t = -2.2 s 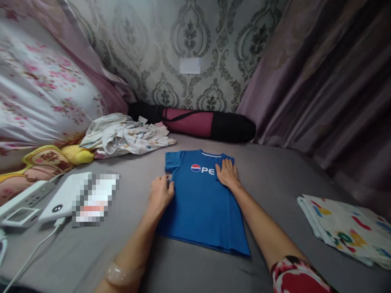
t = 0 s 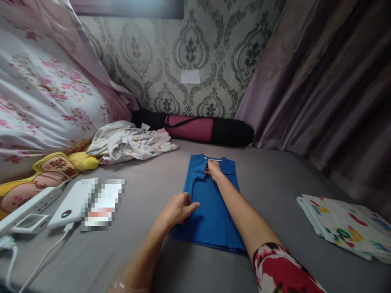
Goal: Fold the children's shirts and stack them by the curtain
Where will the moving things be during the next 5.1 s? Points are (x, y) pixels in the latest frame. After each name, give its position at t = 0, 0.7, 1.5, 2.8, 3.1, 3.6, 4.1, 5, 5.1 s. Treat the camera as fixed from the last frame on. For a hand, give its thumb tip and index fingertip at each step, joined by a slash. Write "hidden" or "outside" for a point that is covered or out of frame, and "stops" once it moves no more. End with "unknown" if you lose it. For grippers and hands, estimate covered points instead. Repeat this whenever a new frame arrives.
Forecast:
left hand: (198, 202)/(192, 207) (195, 208)/(191, 208) (190, 205)/(191, 208) (180, 187)/(181, 193) (178, 186)/(178, 191) (174, 185)/(174, 189) (171, 184)/(172, 188) (186, 192)/(188, 192) (186, 192)/(188, 192)
right hand: (206, 159)/(203, 163) (200, 162)/(198, 161) (201, 159)/(201, 158) (186, 164)/(192, 157) (187, 164)/(192, 158) (178, 181)/(184, 171) (170, 205)/(175, 189) (189, 178)/(191, 172) (196, 170)/(195, 168)

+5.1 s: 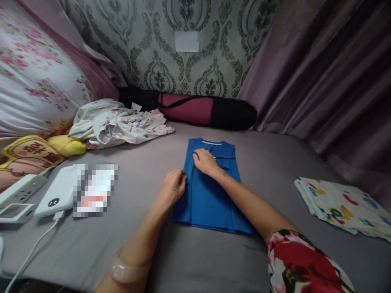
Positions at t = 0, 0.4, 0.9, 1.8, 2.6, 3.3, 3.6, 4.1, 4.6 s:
left hand: (185, 177)/(187, 177) (185, 177)/(187, 178) (185, 178)/(186, 178) (185, 177)/(186, 179) (183, 176)/(185, 178) (183, 175)/(185, 177) (184, 176)/(186, 176) (198, 192)/(193, 181) (207, 226)/(209, 200)
right hand: (194, 155)/(194, 153) (205, 149)/(209, 146) (202, 148)/(200, 145) (188, 143)/(192, 138) (183, 152)/(189, 144) (218, 158)/(224, 150) (223, 160)/(227, 153) (223, 196)/(226, 180) (216, 233)/(211, 207)

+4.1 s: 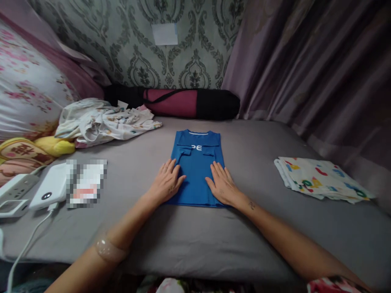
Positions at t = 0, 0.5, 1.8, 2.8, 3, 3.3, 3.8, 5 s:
blue children's T-shirt: (197, 167) (197, 167) (197, 164) (197, 156) stops
left hand: (184, 176)/(180, 168) (191, 203)/(194, 182) (159, 193)/(173, 186) (176, 163)/(176, 164) (175, 163)/(174, 161) (174, 163)/(173, 158) (194, 171)/(190, 160) (190, 170)/(184, 157)
right hand: (206, 178)/(211, 165) (198, 208)/(195, 188) (237, 199)/(215, 191) (223, 169)/(222, 168) (223, 169)/(223, 164) (225, 164)/(222, 160) (198, 180)/(193, 168) (205, 176)/(197, 165)

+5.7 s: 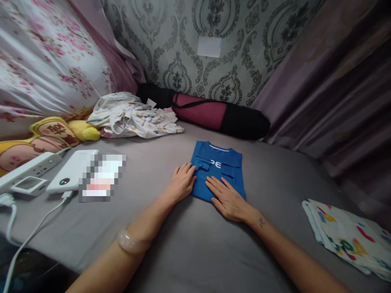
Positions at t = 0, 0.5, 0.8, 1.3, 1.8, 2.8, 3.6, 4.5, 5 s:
blue children's T-shirt: (217, 172) (217, 172) (217, 172) (217, 172) (217, 172) (217, 172) (217, 172) (218, 171) (220, 187)
left hand: (195, 176)/(197, 167) (180, 167)/(181, 160) (179, 167)/(179, 161) (178, 164)/(179, 162) (202, 179)/(202, 168) (196, 182)/(194, 169) (198, 198)/(199, 193) (183, 184)/(199, 178) (180, 198)/(197, 195)
right hand: (213, 199)/(205, 182) (194, 188)/(193, 172) (190, 184)/(191, 171) (183, 181)/(187, 168) (209, 188)/(213, 175) (226, 194)/(230, 180) (229, 210)/(226, 192) (247, 208)/(231, 188) (259, 224)/(239, 209)

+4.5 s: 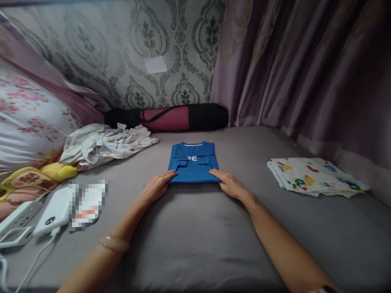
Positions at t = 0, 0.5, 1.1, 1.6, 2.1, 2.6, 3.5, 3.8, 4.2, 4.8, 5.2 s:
blue children's T-shirt: (194, 164) (195, 174) (193, 177) (194, 173) (194, 172) (195, 172) (191, 172) stops
left hand: (165, 185)/(178, 174) (161, 194)/(176, 187) (169, 175)/(172, 176) (172, 164)/(174, 163) (172, 165)/(170, 167) (176, 164)/(174, 163) (189, 169)/(180, 160) (189, 169)/(179, 160) (183, 169)/(179, 162) (176, 167)/(176, 162) (174, 167)/(176, 162)
right hand: (223, 183)/(207, 172) (228, 190)/(212, 185) (219, 173)/(217, 177) (217, 161)/(217, 162) (217, 161)/(219, 164) (214, 160)/(214, 160) (201, 166)/(205, 158) (202, 166)/(208, 158) (204, 167)/(208, 158) (197, 166)/(202, 158) (191, 166)/(196, 158)

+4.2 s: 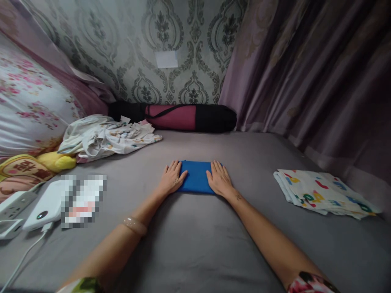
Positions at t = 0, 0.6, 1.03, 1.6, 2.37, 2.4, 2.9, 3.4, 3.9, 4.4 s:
blue children's T-shirt: (197, 177) (197, 177) (197, 177) (197, 177) (197, 177) (197, 177) (197, 177) (197, 177) (199, 177) (205, 178)
left hand: (187, 171)/(182, 162) (179, 168)/(179, 163) (177, 168)/(179, 163) (175, 167)/(178, 162) (161, 160)/(168, 158) (161, 160)/(169, 158) (184, 166)/(185, 157) (188, 169)/(189, 162) (185, 166)/(185, 161) (187, 165)/(190, 161)
right hand: (208, 171)/(212, 162) (202, 169)/(206, 161) (195, 169)/(200, 161) (185, 171)/(190, 161) (167, 173)/(172, 163) (167, 174)/(172, 163) (193, 170)/(195, 160) (203, 169)/(203, 162) (216, 166)/(213, 162) (217, 167)/(214, 157)

